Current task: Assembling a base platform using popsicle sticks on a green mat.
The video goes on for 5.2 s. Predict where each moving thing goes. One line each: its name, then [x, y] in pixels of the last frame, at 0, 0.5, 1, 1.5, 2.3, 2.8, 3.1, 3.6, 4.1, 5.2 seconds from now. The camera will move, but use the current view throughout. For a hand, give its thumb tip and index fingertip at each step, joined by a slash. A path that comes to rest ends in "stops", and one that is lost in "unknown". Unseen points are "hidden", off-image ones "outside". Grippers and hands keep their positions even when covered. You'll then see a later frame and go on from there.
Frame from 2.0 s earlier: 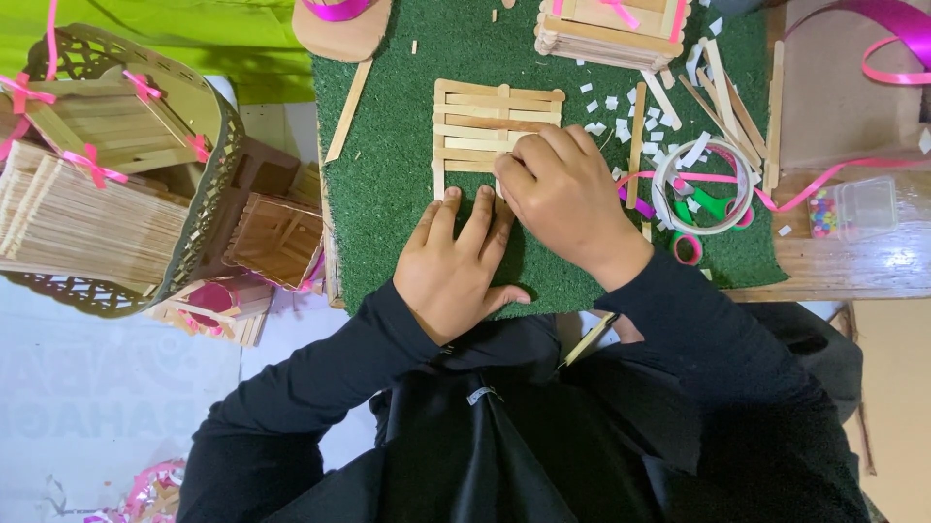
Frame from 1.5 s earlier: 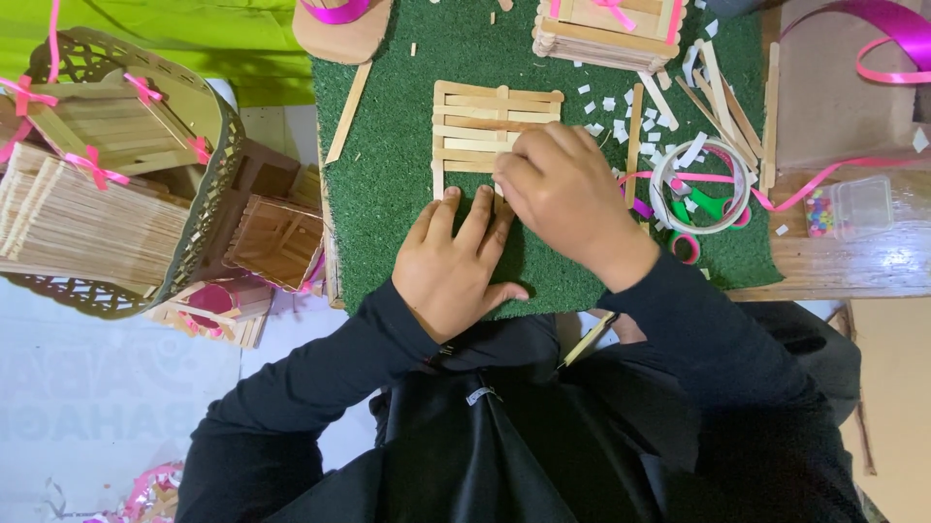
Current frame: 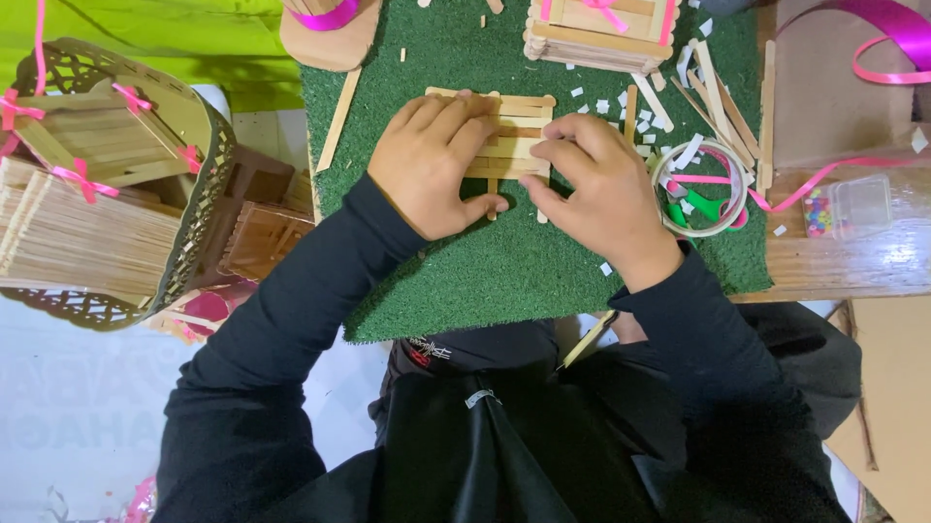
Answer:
left hand: [503, 203]/[493, 124] [499, 207]/[493, 124] [480, 98]/[499, 91] [476, 102]/[495, 95] [482, 103]/[493, 92] [484, 103]/[493, 93] [484, 103]/[494, 94] [483, 103]/[494, 93] [484, 104]/[493, 93] [411, 177]/[411, 174]
right hand: [525, 173]/[537, 153] [527, 171]/[537, 149] [500, 222]/[504, 211] [493, 221]/[492, 223] [515, 172]/[518, 176] [517, 172]/[517, 175] [519, 173]/[515, 176] [520, 173]/[516, 177] [515, 175]/[515, 175] [566, 167]/[565, 174]

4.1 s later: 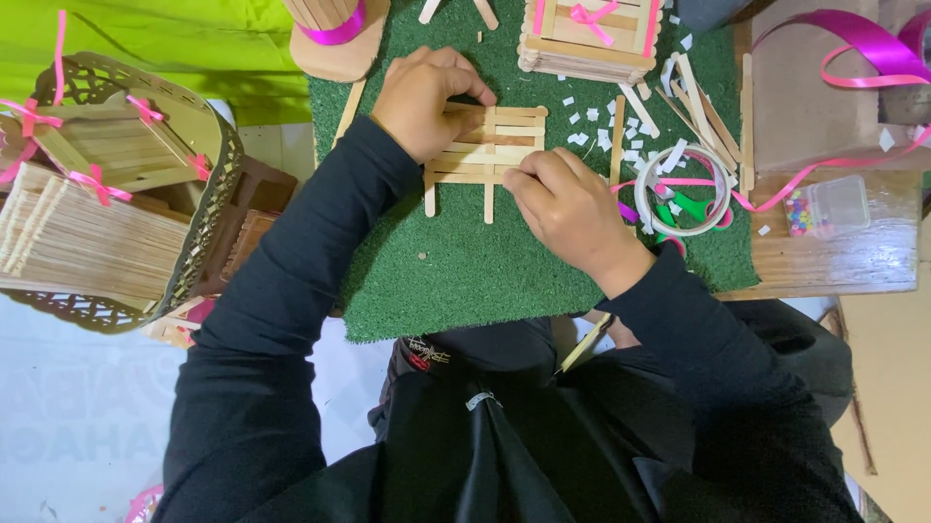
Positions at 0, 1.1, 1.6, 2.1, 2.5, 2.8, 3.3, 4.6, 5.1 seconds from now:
tan popsicle stick: [617, 153] [617, 153] [617, 153] [617, 153] [617, 153] [617, 153] [617, 153] [655, 142] [648, 107]
left hand: [481, 114]/[489, 104] [413, 182]/[413, 178] [415, 183]/[417, 179] [415, 178]/[409, 176] [373, 156]/[388, 172] [381, 156]/[396, 176] [377, 160]/[397, 173] [379, 156]/[396, 174] [384, 167]/[402, 175]
right hand: [512, 178]/[512, 178] [560, 171]/[559, 177] [556, 175]/[555, 181] [558, 172]/[556, 176] [635, 124]/[624, 108] [733, 99]/[745, 122] [724, 95]/[731, 85] [627, 137]/[648, 172] [633, 122]/[628, 125]

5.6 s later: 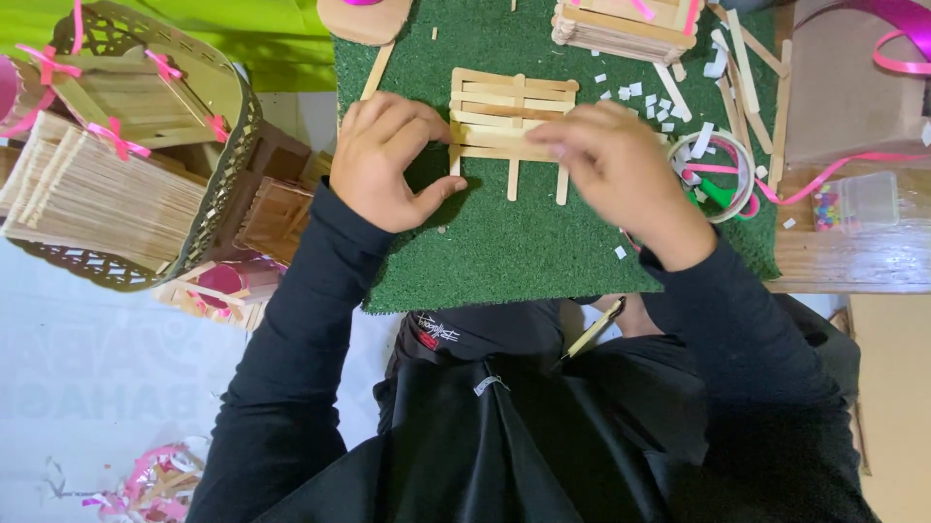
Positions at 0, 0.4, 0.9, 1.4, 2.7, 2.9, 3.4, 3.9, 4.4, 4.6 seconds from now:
tan popsicle stick: [512, 142] [552, 164] [514, 155] [496, 146] [457, 164] [456, 164] [460, 165] stops
left hand: [467, 176]/[443, 143] [461, 184]/[441, 146] [461, 183]/[442, 151] [476, 163]/[470, 150] [409, 155]/[434, 160] [410, 155]/[433, 160] [427, 151]/[435, 159] [427, 173]/[432, 160] [435, 160]/[434, 152] [438, 160]/[434, 156]
right hand: [556, 150]/[529, 137] [575, 166]/[566, 157] [524, 157]/[516, 145] [511, 158]/[509, 155] [566, 146]/[560, 131] [567, 147]/[558, 132] [564, 149]/[557, 141] [555, 159]/[552, 159] stops

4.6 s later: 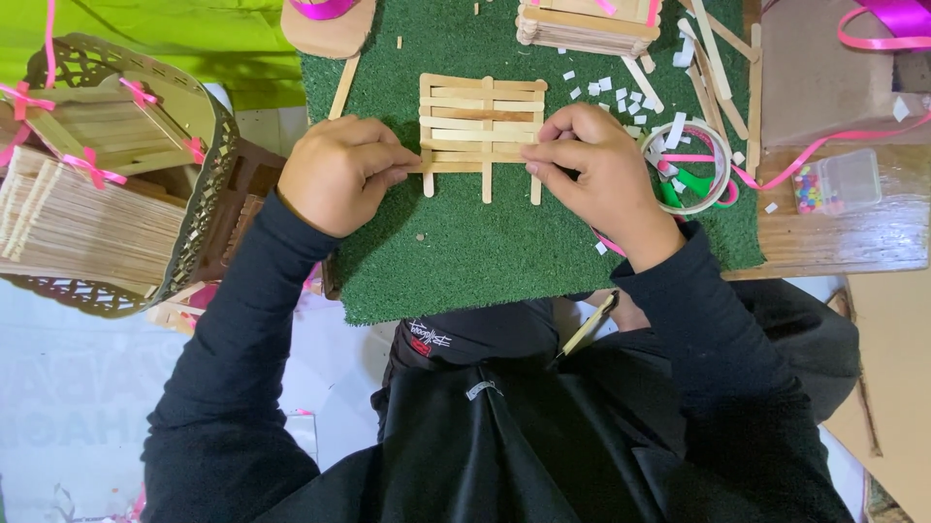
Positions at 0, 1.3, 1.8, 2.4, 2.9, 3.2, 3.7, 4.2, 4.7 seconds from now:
tan popsicle stick: [432, 167] [433, 169] [443, 167] [445, 167] [441, 166] [441, 165] [446, 167] [458, 166] [460, 166]
left hand: [415, 167]/[411, 162] [417, 171]/[411, 167] [425, 170]/[418, 169] [416, 175]/[413, 166] [415, 165]/[412, 161] [413, 161]/[410, 160] [410, 165]/[415, 165] [422, 166]/[427, 178] [443, 174]/[448, 161]

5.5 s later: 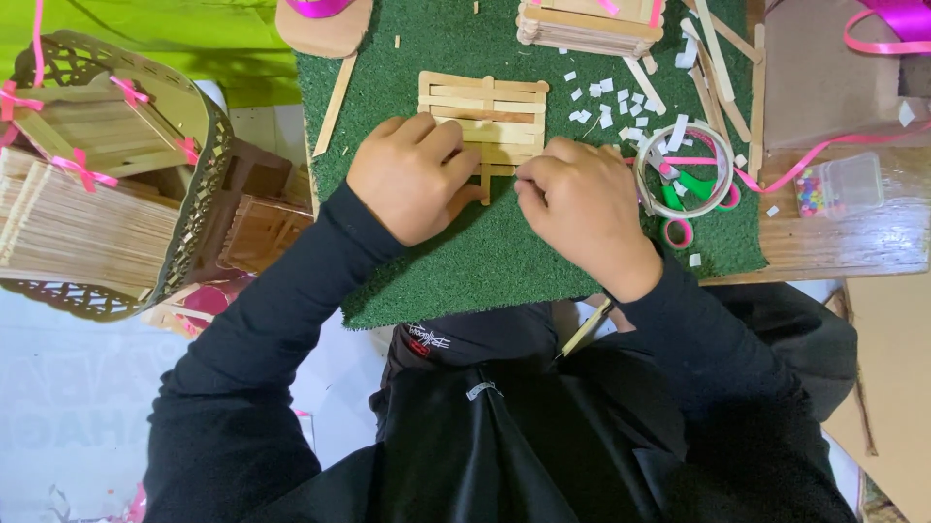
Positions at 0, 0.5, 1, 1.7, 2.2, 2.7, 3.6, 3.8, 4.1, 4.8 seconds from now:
tan popsicle stick: [487, 170] [496, 171] [493, 169] [458, 168] [462, 169] [463, 169] [507, 169] [464, 169] stops
left hand: [477, 185]/[465, 161] [496, 189]/[475, 171] [478, 181]/[476, 164] [405, 160]/[406, 162] [408, 163]/[401, 172] [415, 157]/[407, 174] [500, 195]/[476, 168] [494, 167]/[483, 174] [489, 165]/[483, 182] [501, 167]/[494, 197]
right hand: [525, 179]/[525, 181] [533, 200]/[521, 183] [548, 193]/[548, 169] [539, 192]/[526, 171] [543, 190]/[537, 165] [543, 190]/[540, 179] [545, 188]/[545, 173] [546, 182]/[545, 170] [538, 184]/[541, 164] [545, 169]/[545, 158]

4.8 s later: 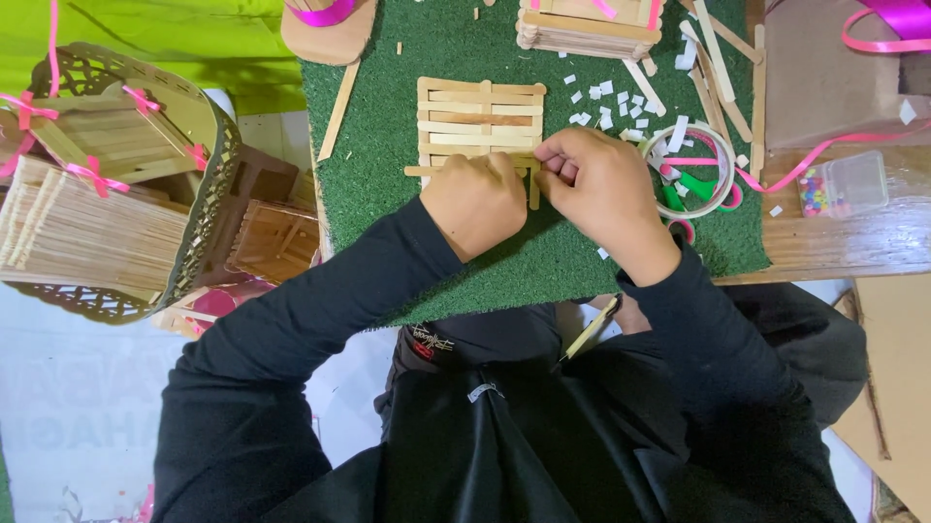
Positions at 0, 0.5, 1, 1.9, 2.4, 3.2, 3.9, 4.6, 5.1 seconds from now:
tan popsicle stick: [465, 171] [467, 171] [467, 171] [465, 172] [466, 173] [468, 173] [489, 172] [465, 174] [466, 174]
left hand: [499, 171]/[493, 201] [503, 178]/[493, 189] [501, 184]/[496, 184] [494, 180]/[493, 182] [498, 171]/[497, 177] [505, 175]/[505, 176] [475, 168]/[489, 163] [407, 169]/[410, 175] [415, 165]/[418, 178]
right hand: [544, 172]/[543, 162] [545, 178]/[540, 172] [544, 183]/[529, 169] [542, 165]/[539, 171] [534, 175]/[537, 163] [550, 170]/[547, 167] [527, 187]/[531, 161] [537, 177]/[530, 164] [539, 176]/[539, 173]

